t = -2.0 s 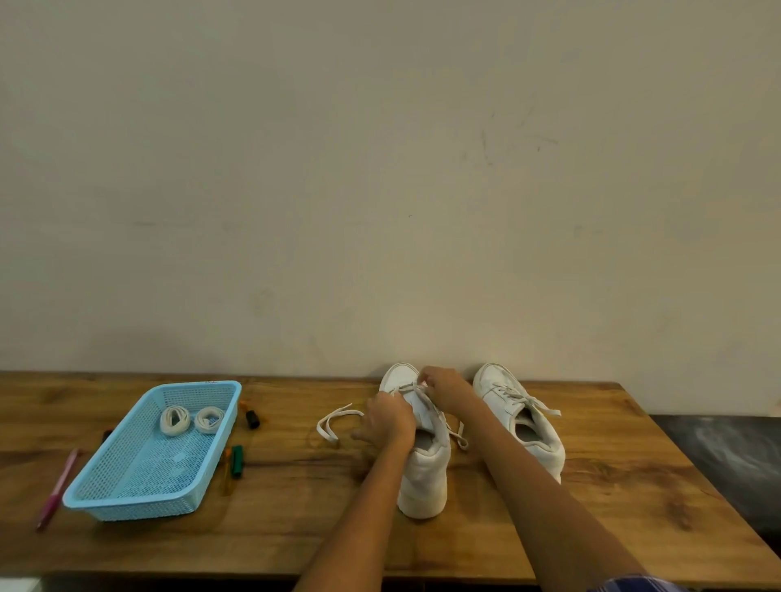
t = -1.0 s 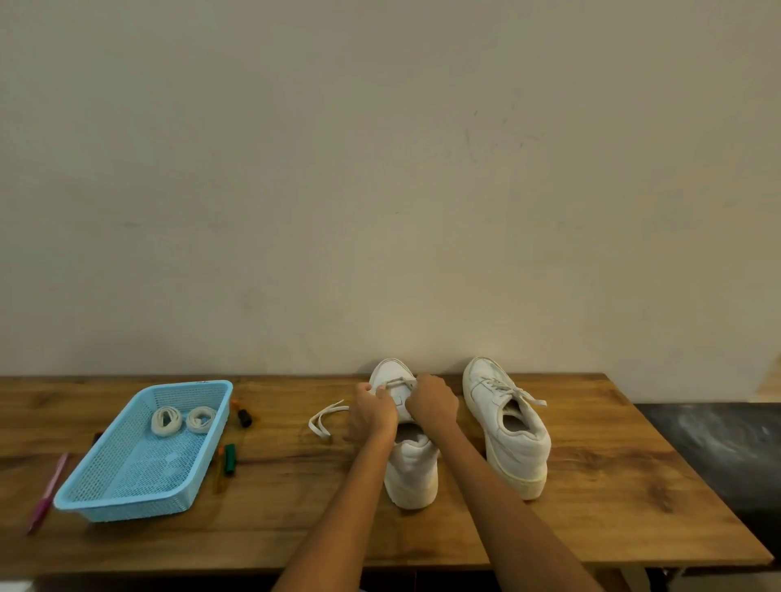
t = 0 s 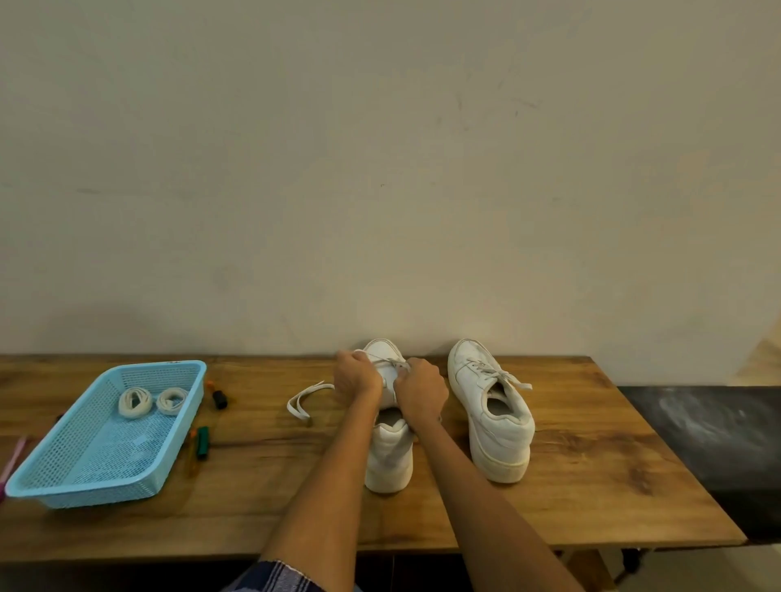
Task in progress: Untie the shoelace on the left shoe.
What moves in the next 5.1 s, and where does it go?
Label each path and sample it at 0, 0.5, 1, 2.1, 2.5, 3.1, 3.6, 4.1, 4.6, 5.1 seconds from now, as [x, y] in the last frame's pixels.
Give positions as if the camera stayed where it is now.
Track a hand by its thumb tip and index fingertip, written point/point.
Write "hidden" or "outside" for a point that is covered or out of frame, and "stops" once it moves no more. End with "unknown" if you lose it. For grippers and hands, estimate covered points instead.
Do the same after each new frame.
white shoelace: [383, 363] [393, 365] [362, 360] [357, 371] [330, 387] [358, 351] [318, 393] [319, 392] [343, 380] [348, 371]
left hand: [350, 353]/[352, 359] [381, 357]/[380, 353] [322, 359]/[320, 360] [307, 345]/[303, 339] [380, 357]/[374, 353] [303, 321]/[300, 330] [384, 357]/[382, 357] [357, 340]/[354, 342] [302, 367]/[296, 372] [367, 297]/[368, 297]
right hand: [407, 370]/[405, 376] [403, 366]/[400, 375] [406, 373]/[403, 376] [406, 371]/[403, 372] [408, 366]/[404, 371] [407, 373]/[403, 374] [406, 368]/[402, 372] [398, 364]/[400, 372] [404, 368]/[404, 371] [348, 334]/[356, 305]

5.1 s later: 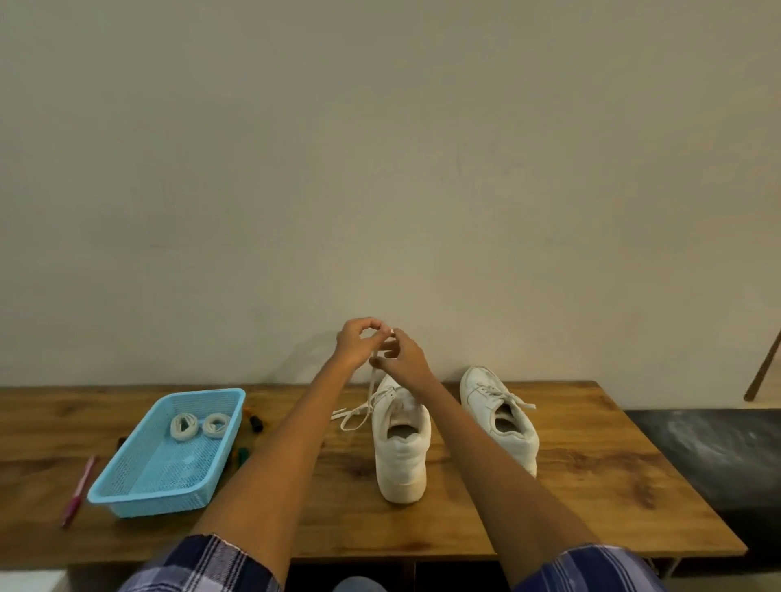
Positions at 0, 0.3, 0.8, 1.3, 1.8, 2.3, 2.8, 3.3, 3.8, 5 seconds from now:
white shoelace: [371, 393] [395, 345] [402, 376] [430, 368] [400, 380] [390, 388] [385, 388] [416, 356] [396, 385] [437, 343]
left hand: [386, 327]/[387, 328] [405, 349]/[400, 340] [370, 357]/[379, 362] [401, 342]/[408, 317] [395, 385]/[383, 383] [381, 391]/[377, 397] [376, 389]/[375, 394] [387, 396]/[376, 395] [381, 393]/[375, 395] [388, 396]/[376, 396]
right hand: [370, 360]/[377, 335] [415, 304]/[403, 311] [441, 325]/[429, 315] [447, 350]/[436, 356] [405, 376]/[412, 384] [408, 375]/[404, 370] [402, 379]/[401, 381] [435, 331]/[431, 344] [405, 380]/[406, 384] [466, 333]/[462, 324]

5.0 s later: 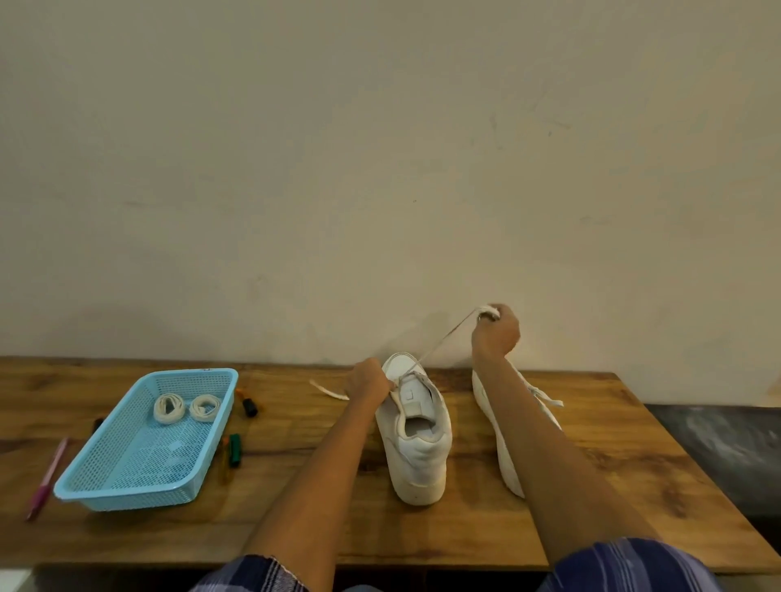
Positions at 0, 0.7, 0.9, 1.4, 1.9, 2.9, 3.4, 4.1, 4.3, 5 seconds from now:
white shoelace: [454, 330] [398, 383] [408, 370] [412, 348] [398, 374] [437, 357] [430, 355] [430, 356] [442, 361] [436, 354]
left hand: [396, 385]/[382, 383] [380, 382]/[380, 382] [391, 385]/[382, 384] [391, 385]/[382, 385] [381, 382]/[380, 385] [397, 385]/[385, 386] stops
right hand: [488, 320]/[483, 309] [415, 366]/[411, 361] [422, 363]/[422, 371] [408, 346]/[413, 354] [405, 370]/[407, 376] [441, 356]/[440, 365] [432, 355]/[435, 360] [433, 354]/[436, 359] [444, 363]/[450, 369] [440, 361]/[444, 355]

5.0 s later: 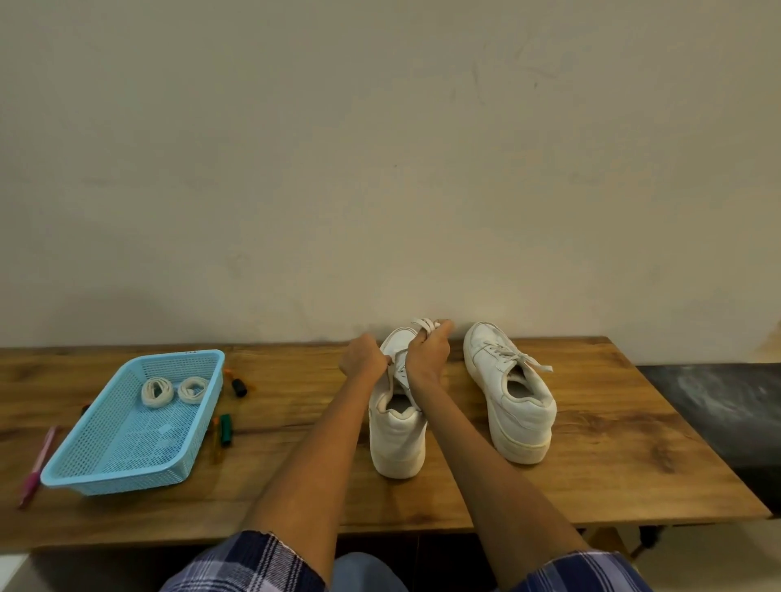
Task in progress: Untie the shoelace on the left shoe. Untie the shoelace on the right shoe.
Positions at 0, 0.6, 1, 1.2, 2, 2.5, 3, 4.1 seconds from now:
white sneaker: [397, 408] [390, 402] [390, 402] [390, 402] [390, 402] [410, 414] [436, 410] [436, 410]
white sneaker: [512, 392] [512, 392] [512, 392] [512, 392] [512, 392] [507, 398] [502, 409] [499, 405]
white shoelace: [425, 326] [330, 319] [300, 355] [299, 368] [302, 375] stops
left hand: [386, 358]/[374, 358] [297, 368]/[296, 375] [267, 382]/[266, 387] [275, 377]/[277, 381] [347, 342]/[339, 345] [431, 375]/[393, 349] [496, 367]/[480, 339] [489, 360]/[477, 346]
right hand: [427, 332]/[432, 326] [323, 318]/[329, 315] [283, 361]/[294, 345] [286, 362]/[294, 331] [371, 323]/[376, 302] [483, 367]/[509, 365] [509, 336]/[508, 371] [554, 304]/[543, 298]

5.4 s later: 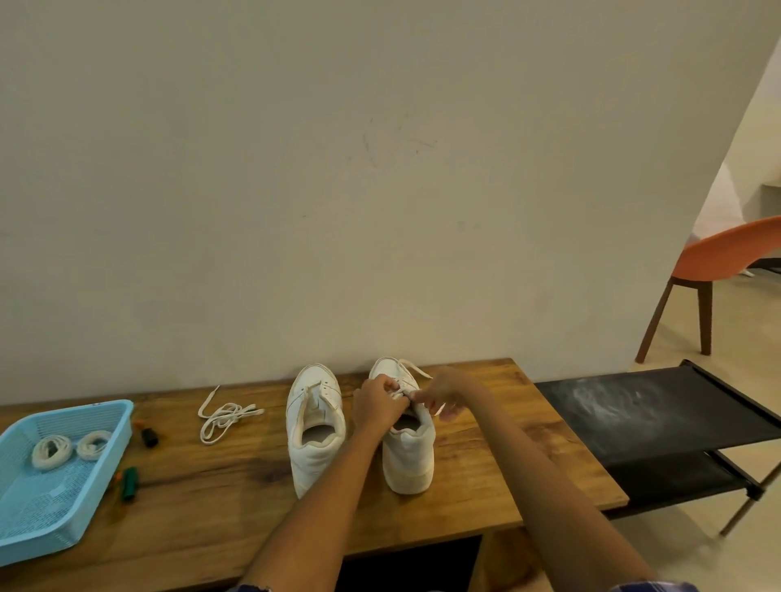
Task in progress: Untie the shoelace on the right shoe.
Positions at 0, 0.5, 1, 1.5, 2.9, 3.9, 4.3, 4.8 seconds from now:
white shoelace: [406, 383] [405, 386] [401, 385] [381, 369] [407, 394] [406, 390] [406, 384] [413, 390]
left hand: [407, 393]/[398, 386] [401, 386]/[399, 405] [383, 373]/[390, 377] [363, 276]/[365, 280] [400, 380]/[395, 382] [385, 376]/[383, 385] [407, 374]/[400, 369] [400, 377]/[404, 385]
right hand: [411, 397]/[425, 407] [405, 392]/[408, 396] [404, 395]/[399, 389] [411, 389]/[413, 389] [413, 394]/[417, 402] [416, 396]/[413, 406] [421, 397]/[416, 407] [423, 397]/[421, 408]

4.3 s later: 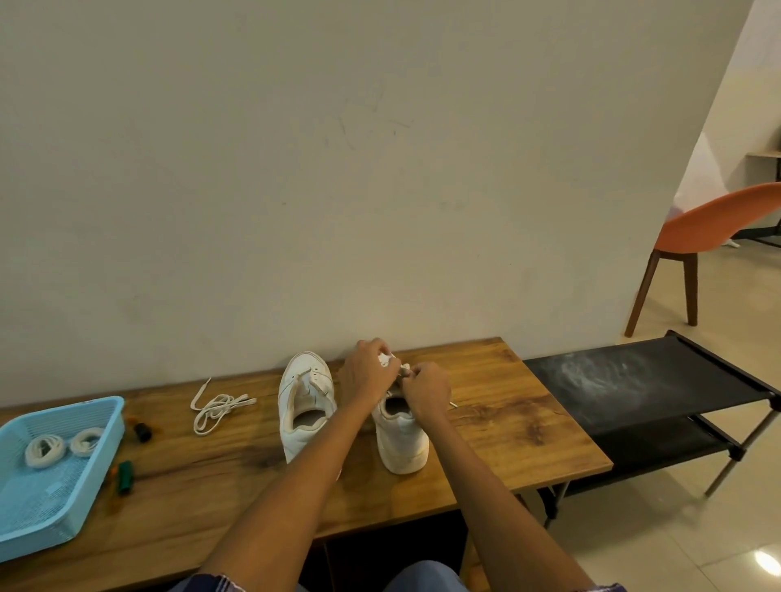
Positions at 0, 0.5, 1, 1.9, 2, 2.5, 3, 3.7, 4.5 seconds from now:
white shoelace: [393, 365] [399, 371] [383, 368] [373, 374] [388, 374] [373, 372] [372, 385] [378, 370] [387, 371]
left hand: [394, 357]/[388, 352] [388, 359]/[392, 367] [372, 344]/[363, 335] [386, 334]/[370, 332] [399, 379]/[384, 370] [373, 345]/[372, 349] [382, 356]/[375, 359] [372, 369]/[374, 380] [371, 369]/[369, 377]
right hand: [410, 378]/[405, 387] [411, 378]/[409, 388] [412, 374]/[412, 377] [412, 374]/[412, 377] [411, 374]/[412, 377] [409, 372]/[411, 376] [410, 373]/[411, 376] [405, 372]/[406, 368] [387, 378]/[385, 366]

